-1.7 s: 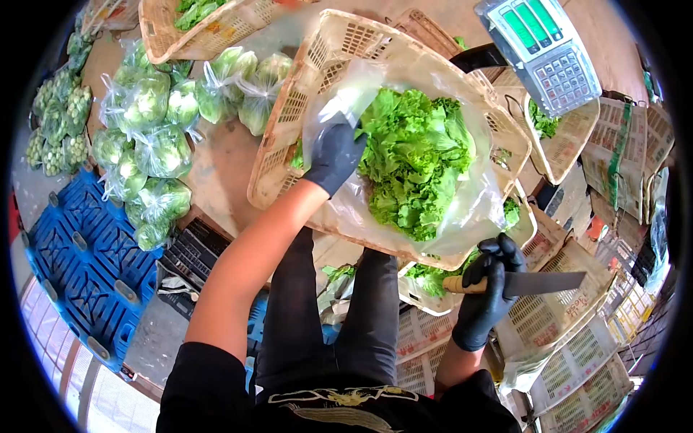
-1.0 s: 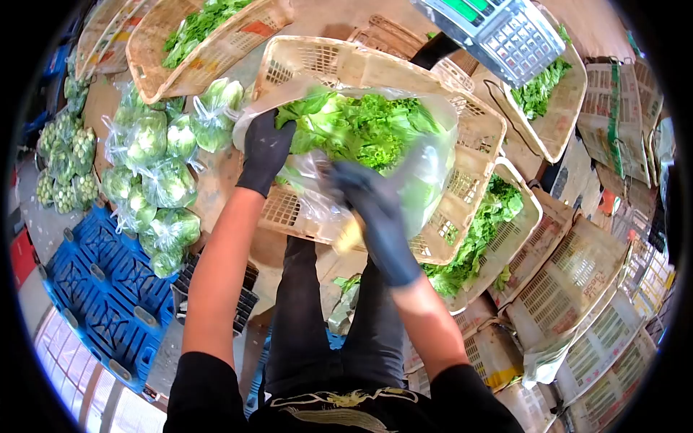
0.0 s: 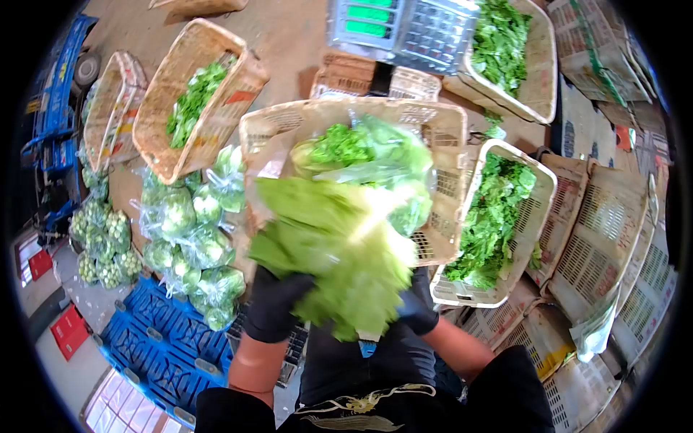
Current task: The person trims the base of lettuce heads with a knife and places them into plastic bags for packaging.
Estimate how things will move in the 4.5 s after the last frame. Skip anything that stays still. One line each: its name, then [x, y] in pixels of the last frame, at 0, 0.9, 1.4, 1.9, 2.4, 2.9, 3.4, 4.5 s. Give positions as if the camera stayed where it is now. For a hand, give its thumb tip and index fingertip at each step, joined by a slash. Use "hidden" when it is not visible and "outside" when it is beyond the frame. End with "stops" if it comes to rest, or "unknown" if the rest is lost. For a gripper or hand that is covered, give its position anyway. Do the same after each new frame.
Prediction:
knife with wooden handle: hidden hidden [494, 290] [471, 273] [489, 286] [489, 276] [513, 287] outside
green lettuce head: [336, 251] [438, 234] [460, 230] [440, 203] [440, 203] [440, 203] [440, 203] hidden
green lettuce head: hidden hidden hidden [499, 256] [499, 256] [498, 253] [520, 262] outside
left hand: [311, 279]/[301, 231] [576, 316]/[581, 302] [518, 233]/[519, 226] [520, 244]/[527, 245] [468, 240]/[468, 240] [484, 258]/[473, 255] [505, 249]/[499, 259] [576, 393]/[561, 391]
right hand: [367, 285]/[356, 269] [426, 343]/[419, 342] [487, 294]/[495, 289] [472, 278]/[475, 270] [482, 281]/[485, 282] [483, 274]/[483, 272] [508, 295]/[519, 281] outside/[568, 423]

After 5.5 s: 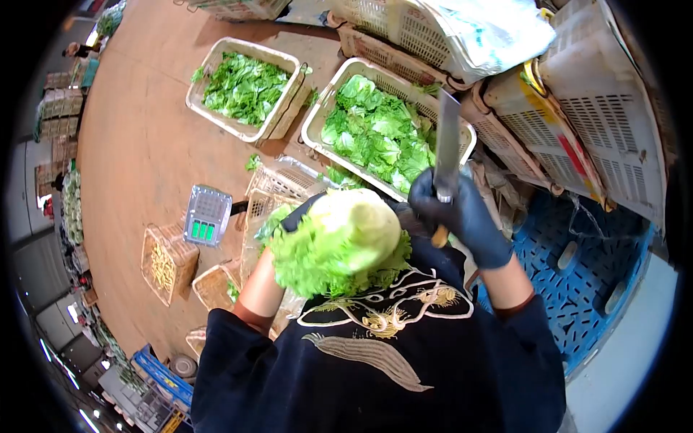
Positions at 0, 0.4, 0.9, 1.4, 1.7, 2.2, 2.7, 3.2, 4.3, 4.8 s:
knife with wooden handle: [446, 162] [396, 125] [453, 171] [444, 132] [475, 109] [420, 151] [390, 151] [440, 53] [400, 93] [437, 118]
green lettuce head: [341, 240] [346, 209] [379, 214] [373, 220] [346, 189] [365, 223] [356, 234] [364, 205] [415, 194] [368, 170]
left hand: [326, 206]/[350, 197] [334, 168]/[358, 155] [355, 168]/[379, 153] [361, 172]/[387, 151] [308, 167]/[328, 133] [328, 168]/[341, 147] [338, 190]/[359, 175] [338, 163]/[362, 149] [383, 156]/[397, 140] [369, 139]/[378, 129]
right hand: [411, 207]/[415, 204] [395, 165]/[401, 170] [460, 185]/[469, 188] [458, 173]/[479, 188] [472, 131]/[480, 128] [409, 194]/[383, 175] [372, 193]/[377, 180] [436, 112]/[441, 104] [416, 130]/[425, 126] [428, 127]/[428, 130]

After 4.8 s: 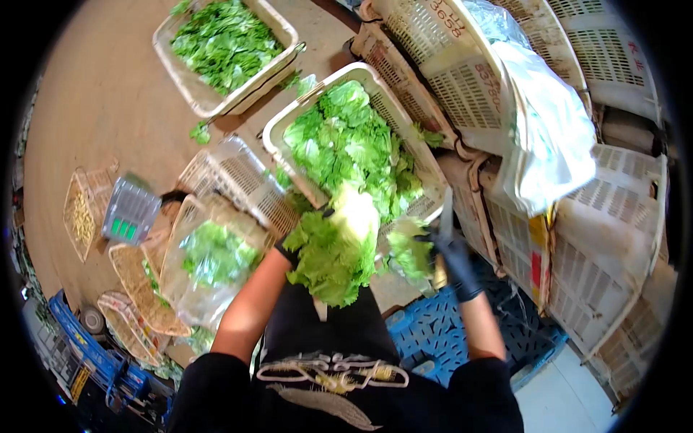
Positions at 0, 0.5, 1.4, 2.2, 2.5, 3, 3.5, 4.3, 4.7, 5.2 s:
knife with wooden handle: [445, 227] [412, 181] [370, 135] [440, 365] outside [417, 408] [467, 426] [510, 298] [504, 313] [495, 332]
green lettuce head: [338, 247] [366, 166] hidden hidden hidden hidden hidden hidden hidden hidden
green lettuce head: hidden [340, 135] [335, 126] [326, 396] [309, 415] [329, 426] [356, 406] [465, 381] [452, 408] [456, 382]
left hand: [354, 215]/[369, 203] [347, 141]/[337, 135] [314, 119]/[325, 119] [310, 391]/[330, 368] [286, 414]/[302, 392] [321, 411]/[341, 385] [353, 411]/[374, 380] [426, 412]/[464, 383] [483, 405]/[502, 398] [467, 369]/[456, 353]
right hand: [432, 236]/[426, 230] [403, 187]/[404, 179] [365, 137]/[364, 118] [415, 383]/[420, 360] outside [419, 420]/[437, 403] outside/[451, 416] [478, 353]/[456, 323] [496, 372]/[480, 345] [500, 366]/[484, 341]

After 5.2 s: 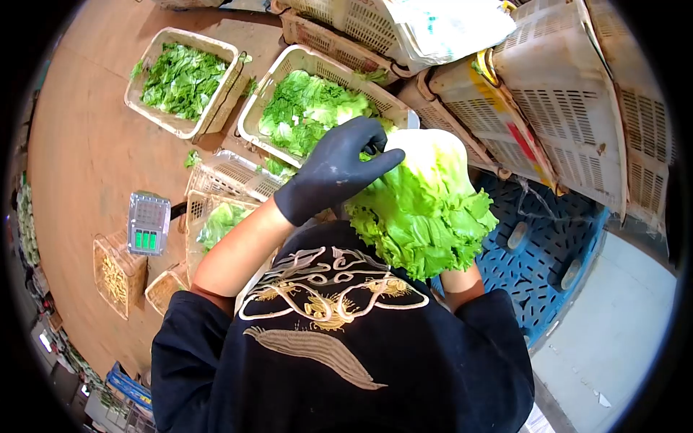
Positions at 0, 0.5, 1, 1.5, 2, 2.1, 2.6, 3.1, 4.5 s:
knife with wooden handle: [413, 120] [405, 125] [280, 225] [231, 269] [209, 289] [214, 288] [238, 280] [205, 248] [219, 295]
clear plastic bag of lettuce: [220, 227] [220, 227] [220, 227] [223, 312] [202, 303] [208, 304] [218, 286] [215, 298] [203, 312]
green lettuce head: [424, 204] [423, 203] [241, 237] [193, 287] [223, 301] [227, 304] [224, 301] [208, 317] [222, 305]
left hand: [392, 151]/[377, 145] [358, 78]/[347, 58] [220, 280]/[201, 251] [214, 306]/[206, 310] [211, 320]/[206, 315] [214, 320]/[208, 314] [219, 313]/[212, 309] [209, 330]/[203, 325] [213, 329]/[204, 321]
right hand: [452, 157]/[415, 139] [439, 140]/[403, 127] [230, 191]/[221, 197] [181, 281]/[184, 283] [215, 292]/[208, 287] [218, 287]/[209, 284] [244, 290]/[247, 280] [215, 256]/[213, 247] [226, 302]/[216, 302]

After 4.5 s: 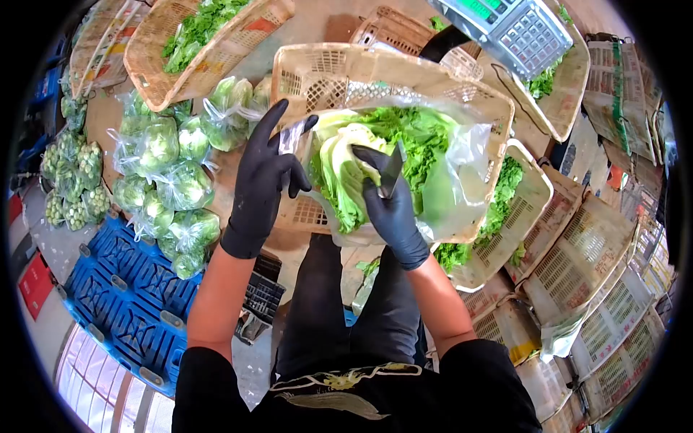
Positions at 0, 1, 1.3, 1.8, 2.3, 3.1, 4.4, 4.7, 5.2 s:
knife with wooden handle: [391, 173] [430, 159] [433, 249] [361, 278] [425, 198] [439, 178] [353, 389] [434, 359] [588, 349]
clear plastic bag of lettuce: [395, 168] [374, 152] [382, 167] [376, 157] [375, 162] [389, 141] [131, 248] [153, 225] hidden
left hand: [291, 163]/[288, 107] [279, 145]/[290, 135] [339, 209]/[346, 204] [381, 242]/[402, 240] [316, 155]/[312, 159] [387, 197]/[389, 161] [75, 292]/[68, 283] [108, 214]/[107, 206] [552, 234]/[559, 217]
right hand: [365, 184]/[359, 152] [432, 193]/[432, 167] [440, 286]/[412, 267] [405, 277]/[393, 264] [438, 218]/[422, 197] [423, 211]/[411, 168] [332, 410]/[312, 392] [417, 388]/[406, 376] [584, 349]/[586, 350]

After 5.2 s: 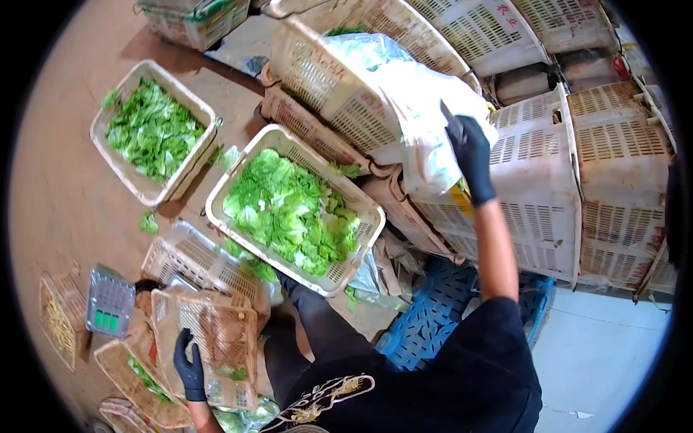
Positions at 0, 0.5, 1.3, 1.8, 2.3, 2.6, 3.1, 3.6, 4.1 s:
knife with wooden handle: [452, 121] [447, 86] [191, 387] outside outside outside hidden outside [195, 427]
empty clear plastic bag: [433, 124] [433, 117] outside outside outside outside outside outside outside
left hand: [193, 346]/[184, 332] [197, 345]/[188, 331] outside unknown
right hand: [446, 135]/[452, 127] [453, 106]/[458, 106] [210, 408]/[166, 384] outside outside outside unknown

